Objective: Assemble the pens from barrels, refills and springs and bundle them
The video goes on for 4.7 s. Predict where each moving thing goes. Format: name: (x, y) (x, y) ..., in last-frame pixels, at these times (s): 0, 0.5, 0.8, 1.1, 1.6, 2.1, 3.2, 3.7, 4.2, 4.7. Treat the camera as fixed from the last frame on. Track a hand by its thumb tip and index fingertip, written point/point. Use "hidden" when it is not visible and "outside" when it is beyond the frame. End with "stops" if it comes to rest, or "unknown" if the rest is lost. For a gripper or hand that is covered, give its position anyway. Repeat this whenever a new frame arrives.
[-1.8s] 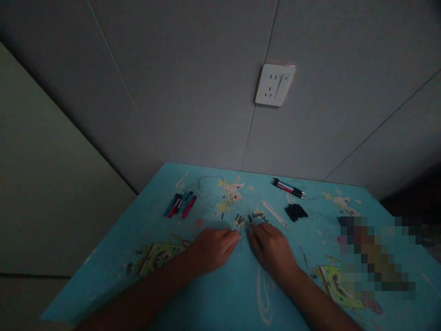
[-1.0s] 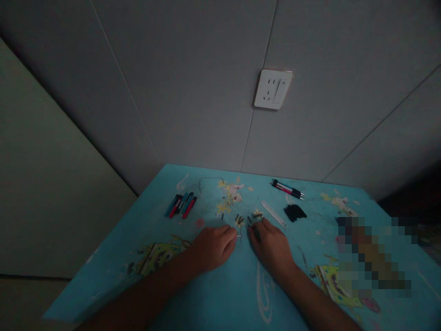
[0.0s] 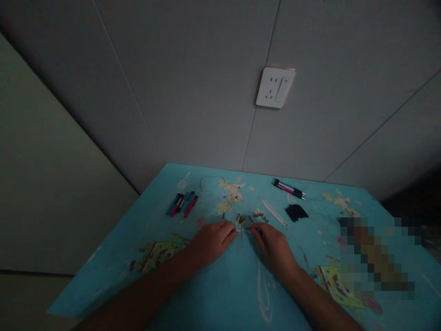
black pen grip: hidden hidden hidden hidden hidden hidden (252, 228) (249, 232) (245, 237) (246, 240)
left hand: (236, 234)/(235, 235) (236, 235)/(236, 236) (238, 239)/(238, 239) (240, 244)/(238, 241) (238, 239)/(239, 240) (236, 235)/(238, 233) (235, 232)/(237, 232) (237, 238)/(238, 237) (240, 245)/(237, 243) (241, 247)/(243, 241)
right hand: (254, 232)/(251, 230) (253, 235)/(248, 234) (250, 240)/(244, 236) (247, 242)/(244, 231) (283, 216)/(283, 212) (295, 222)/(298, 221) (264, 234)/(261, 231) (262, 237)/(258, 235) (254, 242)/(249, 237) (255, 245)/(252, 241)

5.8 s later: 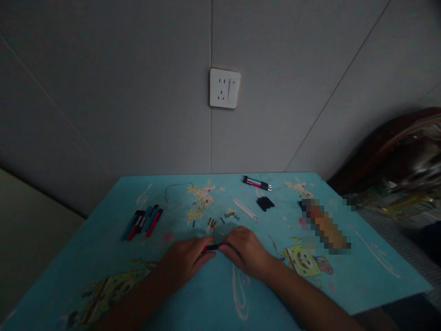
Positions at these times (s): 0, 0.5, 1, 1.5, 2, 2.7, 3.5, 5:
red pen barrel: (205, 249) (207, 248) (209, 255) (204, 239) (196, 237) (202, 245) (202, 245) (201, 226)
black pen grip: (214, 247) (213, 246) (216, 253) (213, 234) (211, 226) (219, 237) (218, 238) (221, 233)
left hand: (212, 253)/(213, 244) (212, 254)/(214, 245) (211, 256)/(209, 258) (205, 242)/(212, 235) (205, 235)/(210, 231) (212, 246)/(218, 239) (212, 246)/(218, 239) (192, 223)/(193, 220)
right hand: (220, 251)/(222, 251) (220, 251)/(220, 248) (221, 254)/(223, 255) (233, 228)/(231, 231) (239, 218)/(237, 219) (231, 234)/(227, 233) (230, 235)/(226, 236) (231, 238)/(231, 240)

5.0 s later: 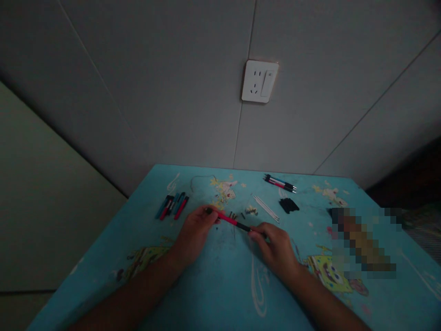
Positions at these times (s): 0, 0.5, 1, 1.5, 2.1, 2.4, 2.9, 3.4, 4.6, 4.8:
red pen barrel: (224, 217) (219, 223) (217, 226) (213, 218) (214, 214) (216, 217) (229, 217) (277, 185) (273, 184) (273, 184)
black pen grip: (243, 227) (232, 244) (234, 244) (218, 237) (227, 229) (233, 232) (250, 220) (292, 189) (286, 192) (286, 192)
silver pen tip: hidden hidden hidden (221, 248) (234, 238) (244, 232) (260, 222) (299, 193) hidden hidden
left hand: (217, 213)/(217, 211) (213, 216)/(214, 208) (211, 220)/(213, 216) (215, 212)/(208, 194) (215, 211)/(208, 195) (219, 217)/(214, 208) (219, 214)/(221, 228) (219, 216)/(221, 214) (216, 214)/(218, 213) (211, 212)/(213, 207)
right hand: (253, 234)/(252, 236) (239, 249)/(242, 276) (241, 248)/(236, 272) (241, 246)/(234, 257) (239, 250)/(235, 247) (239, 244)/(239, 245) (263, 227)/(256, 222) (302, 195)/(298, 196) (290, 201)/(288, 201) (275, 210)/(272, 209)

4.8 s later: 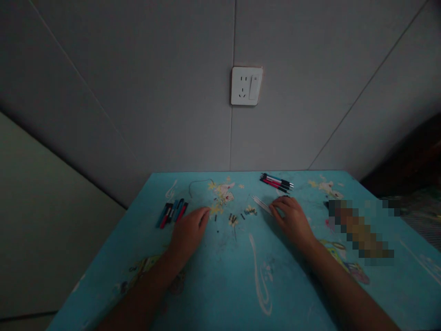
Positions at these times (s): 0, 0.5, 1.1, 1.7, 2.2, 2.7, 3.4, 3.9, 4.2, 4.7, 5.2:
red pen barrel: (182, 212) hidden hidden (227, 226) (236, 237) (257, 219) (235, 234) (229, 229) (233, 235) stops
left hand: (210, 216)/(212, 211) (187, 206)/(189, 205) (191, 209)/(190, 211) (224, 223)/(223, 212) (234, 245)/(235, 223) (211, 216)/(212, 215) (233, 241)/(238, 233) (227, 233)/(231, 228) (231, 240)/(234, 235) stops
right hand: (272, 208)/(270, 207) (268, 216)/(267, 213) (267, 217)/(265, 215) (245, 244)/(239, 239) (240, 247)/(236, 247) (268, 225)/(260, 227) (245, 240)/(240, 232) (245, 231)/(245, 233) (246, 233)/(243, 236) (246, 234)/(244, 233) (248, 235)/(241, 230)

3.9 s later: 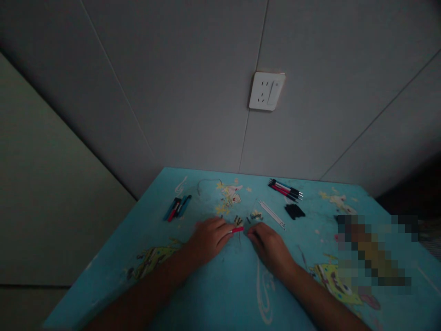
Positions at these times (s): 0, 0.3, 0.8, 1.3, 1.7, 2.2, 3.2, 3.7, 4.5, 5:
red pen barrel: (235, 231) (239, 237) (243, 239) (244, 238) (244, 240) (239, 236) (230, 223) (226, 224) (232, 223) (237, 234)
white pen refill: hidden hidden hidden hidden hidden hidden hidden hidden (251, 224) (249, 234)
left hand: (232, 234)/(236, 229) (235, 241)/(239, 237) (233, 244)/(239, 239) (234, 243)/(239, 238) (235, 246)/(240, 241) (235, 240)/(235, 242) (225, 226)/(233, 224) (223, 226)/(230, 223) (227, 228)/(231, 223) (234, 237)/(238, 230)
right hand: (250, 234)/(249, 236) (251, 237)/(248, 239) (252, 238)/(250, 236) (254, 239)/(247, 233) (255, 241)/(252, 237) (261, 237)/(251, 226) (273, 223)/(273, 224) (275, 227)/(275, 231) (268, 233)/(259, 227) (259, 241)/(251, 233)

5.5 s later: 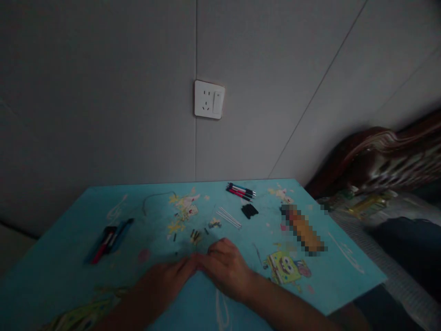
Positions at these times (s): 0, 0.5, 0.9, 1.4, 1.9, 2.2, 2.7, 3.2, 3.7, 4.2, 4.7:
white pen refill: (201, 253) (196, 259) (195, 252) (193, 244) (195, 248) (198, 253) (197, 248) (197, 246) hidden hidden hidden
black pen grip: hidden hidden hidden hidden hidden hidden (223, 225) (211, 240) (202, 262) (200, 261) (205, 259)
left hand: (183, 270)/(195, 266) (185, 262)/(192, 255) (192, 268)/(195, 267) (183, 251)/(184, 252) (185, 255)/(187, 253) (187, 258)/(189, 257) (185, 254)/(187, 254) (186, 253)/(188, 254) (198, 272)/(195, 267) (198, 270)/(192, 267) (196, 265)/(196, 264)
right hand: (202, 267)/(192, 258) (206, 261)/(203, 260) (201, 267)/(205, 272) (229, 227)/(227, 226) (249, 214)/(247, 214) (249, 218)/(250, 218) (229, 228)/(226, 229) (220, 240)/(216, 237) (207, 262)/(203, 260) (206, 261)/(206, 268) (214, 239)/(208, 232)

